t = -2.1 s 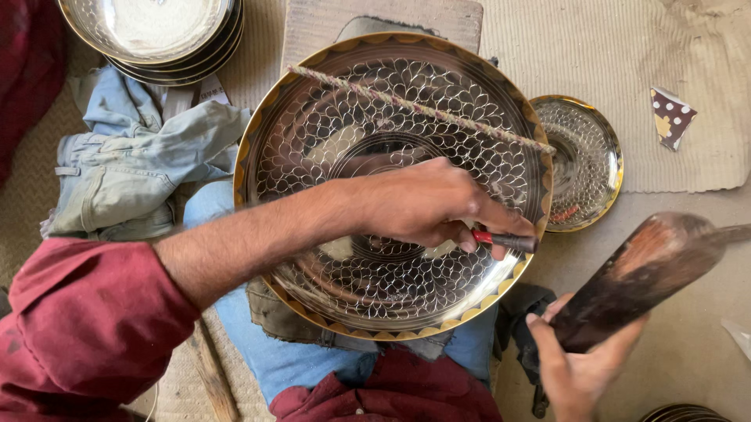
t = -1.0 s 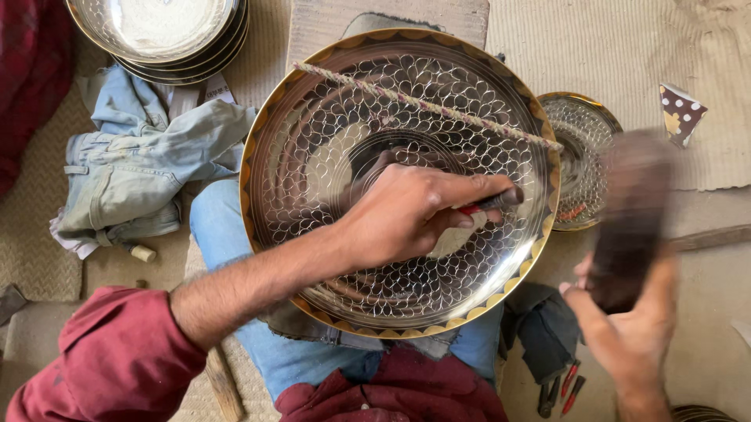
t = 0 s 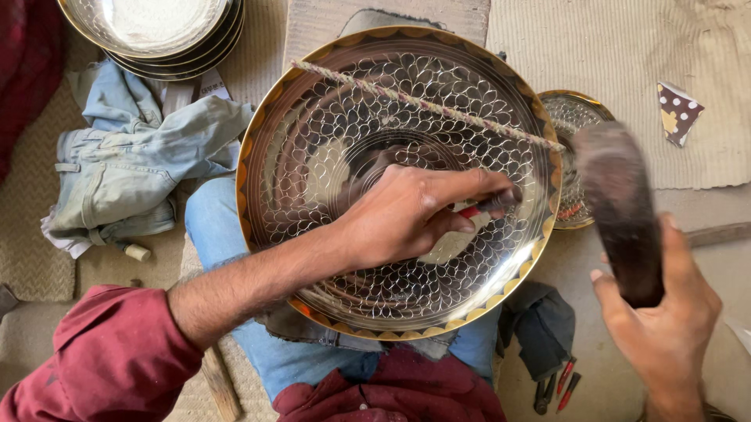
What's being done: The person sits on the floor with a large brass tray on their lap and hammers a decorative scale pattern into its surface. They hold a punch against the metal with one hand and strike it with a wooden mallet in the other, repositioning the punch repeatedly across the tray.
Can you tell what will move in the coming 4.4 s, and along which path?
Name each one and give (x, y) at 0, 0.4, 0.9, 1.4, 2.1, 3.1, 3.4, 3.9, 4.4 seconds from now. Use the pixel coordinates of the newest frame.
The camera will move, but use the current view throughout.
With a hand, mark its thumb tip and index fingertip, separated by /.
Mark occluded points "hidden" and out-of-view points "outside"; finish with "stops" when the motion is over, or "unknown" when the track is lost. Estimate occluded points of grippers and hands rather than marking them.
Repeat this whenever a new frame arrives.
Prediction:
metal punch with red band: (488, 204) (495, 226) (498, 272) (494, 267) (476, 205) (482, 199) (490, 218) (499, 256) (499, 262)
dark wooden mallet: (621, 215) (588, 250) (603, 330) (570, 311) (673, 211) (619, 224) (672, 339) (590, 302) (583, 308)
left hand: (470, 225)/(507, 180) (461, 235)/(518, 207) (473, 274)/(539, 279) (466, 267)/(525, 268) (443, 224)/(488, 181) (467, 222)/(496, 177) (468, 233)/(515, 198) (468, 258)/(525, 250) (478, 272)/(546, 274)
right hand: (599, 278)/(662, 220) (570, 305)/(631, 259) (517, 322)/(596, 321) (515, 324)/(547, 307) (586, 276)/(721, 215) (579, 283)/(654, 225) (600, 312)/(734, 312) (532, 327)/(586, 301) (516, 329)/(609, 308)

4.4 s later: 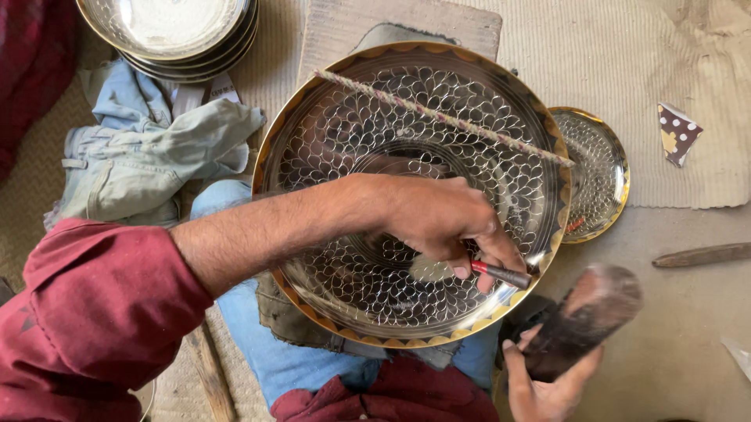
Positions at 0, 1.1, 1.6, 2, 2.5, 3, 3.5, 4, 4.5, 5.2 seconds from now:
metal punch with red band: (500, 273) (497, 241) (484, 224) (440, 201) (430, 208) (401, 219) (420, 215) (407, 225) (411, 225) (484, 245)
dark wooden mallet: (581, 322) (658, 355) (591, 244) (676, 141) (516, 155) (500, 160) (528, 132) (492, 195) (508, 196) (683, 324)
left hand: (478, 283)/(546, 286) (458, 251)/(518, 228) (453, 235)/(503, 202) (433, 223)/(442, 175) (429, 223)/(439, 184) (416, 230)/(397, 208) (420, 233)/(425, 193) (416, 225)/(402, 206) (422, 223)/(408, 211) (456, 255)/(513, 230)
right hand: (514, 341)/(606, 323) (579, 333)/(716, 357) (564, 301)/(635, 249) (610, 237)/(628, 218) (581, 237)/(562, 139) (617, 215)/(544, 141) (612, 203)/(602, 106) (621, 239)/(535, 165) (615, 227)/(546, 142) (613, 306)/(646, 307)

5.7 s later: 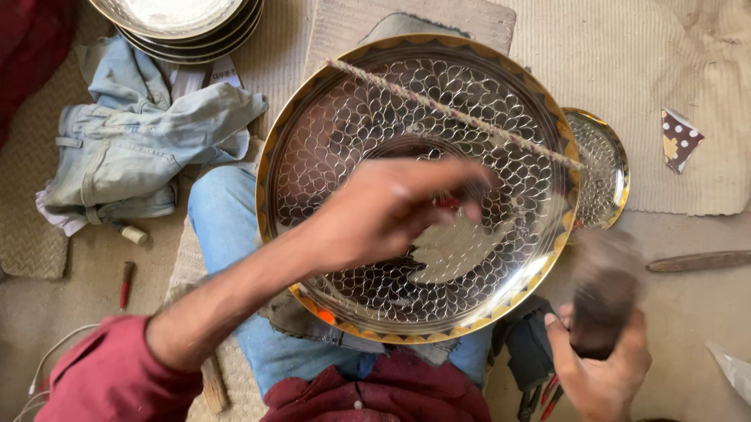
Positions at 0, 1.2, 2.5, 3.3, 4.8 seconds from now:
metal punch with red band: (462, 196) (307, 112) (294, 192) (330, 97) (421, 177)
dark wooden mallet: (602, 295) (495, 358) (495, 358) (495, 358) (583, 330)
left hand: (441, 208)/(494, 178) (310, 114)/(292, 131) (298, 184)/(282, 208) (342, 81)/(344, 47) (421, 202)/(427, 165)
right hand: (557, 319)/(616, 296) (568, 159)/(577, 119) (573, 181)/(579, 143) (578, 189)/(580, 151) (538, 298)/(563, 286)

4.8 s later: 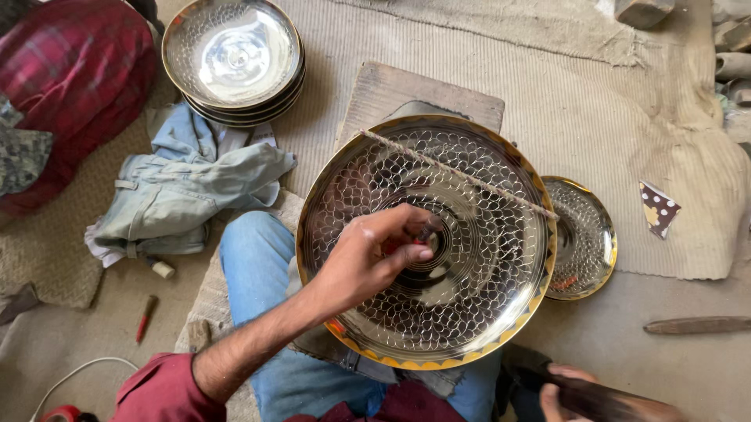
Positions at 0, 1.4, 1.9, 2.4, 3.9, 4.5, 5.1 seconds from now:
metal punch with red band: (427, 231) (471, 273) (474, 281) (473, 287) (465, 269) (479, 297) (472, 287)
dark wooden mallet: (593, 399) (616, 345) (674, 415) (541, 328) (553, 296) (583, 360) (584, 337)
left hand: (427, 254)/(432, 220) (455, 289)/(497, 261) (452, 291)/(502, 269) (439, 286)/(502, 275) (442, 276)/(485, 249) (450, 303)/(506, 294) (444, 302)/(498, 279)
right hand: (544, 361)/(568, 350) (547, 395)/(585, 362) (605, 401)/(614, 392) (552, 371)/(575, 342) (569, 348)/(588, 286) (532, 377)/(606, 356) (538, 373)/(570, 331)

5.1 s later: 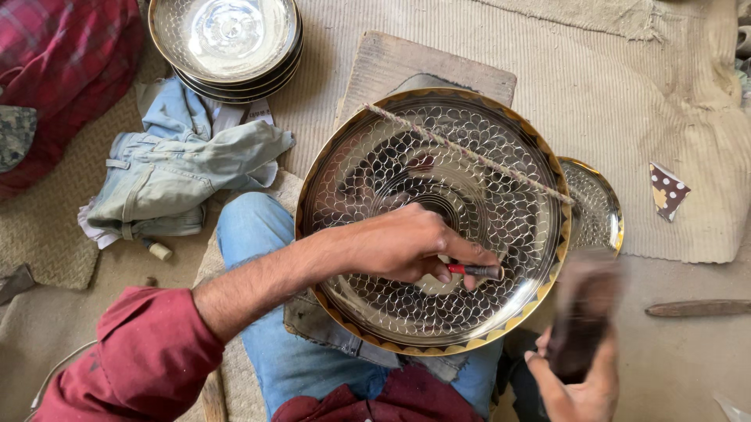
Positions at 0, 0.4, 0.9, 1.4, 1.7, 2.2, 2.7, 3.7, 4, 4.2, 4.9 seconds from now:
metal punch with red band: (474, 270) (466, 257) (420, 229) (411, 236) (403, 232) (422, 227) (436, 240) (472, 272) (476, 289) (472, 300) (470, 253)
dark wooden mallet: (583, 319) (556, 281) (539, 219) (495, 227) (495, 213) (525, 214) (509, 233) (610, 326) (538, 339) (539, 343) (553, 333)
left hand: (445, 284)/(500, 262) (448, 271)/(489, 243) (414, 246)/(426, 208) (414, 250)/(413, 216) (412, 250)/(403, 216) (426, 248)/(424, 212) (432, 254)/(444, 219) (451, 289)/(496, 261) (448, 297)/(499, 285) (446, 307)/(497, 310) (452, 259)/(497, 244)
right hand: (536, 353)/(570, 313) (555, 333)/(588, 267) (571, 283)/(579, 196) (558, 282)/(522, 206) (580, 278)/(521, 195) (578, 264)/(573, 193) (565, 279)/(563, 195) (554, 352)/(621, 321) (514, 358)/(567, 330) (516, 361)/(550, 340) (487, 352)/(521, 337)

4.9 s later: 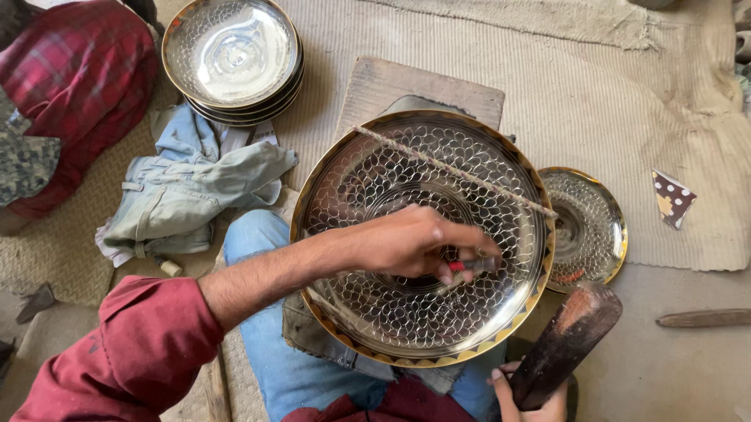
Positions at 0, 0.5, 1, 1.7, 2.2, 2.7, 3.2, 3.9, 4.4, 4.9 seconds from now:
metal punch with red band: (473, 265) (475, 295) (471, 274) (455, 253) (431, 235) (412, 243) (396, 239) (448, 244) (475, 271) (482, 287)
dark wooden mallet: (566, 346) (619, 405) (585, 324) (671, 242) (516, 231) (490, 230) (536, 167) (574, 215) (550, 301) (616, 338)
left hand: (456, 271)/(500, 255) (450, 296)/(504, 295) (452, 286)/(493, 264) (441, 269)/(467, 233) (421, 253)/(435, 212) (416, 253)/(407, 219) (415, 252)/(394, 226) (438, 260)/(450, 222) (459, 284)/(495, 256) (453, 296)/(505, 276)
right hand: (498, 366)/(533, 350) (542, 372)/(563, 371) (532, 355)/(585, 312) (589, 303)/(659, 255) (557, 280)/(547, 202) (586, 282)/(516, 207) (584, 247)/(570, 139) (583, 292)/(587, 207) (567, 348)/(592, 291) (548, 366)/(598, 324)

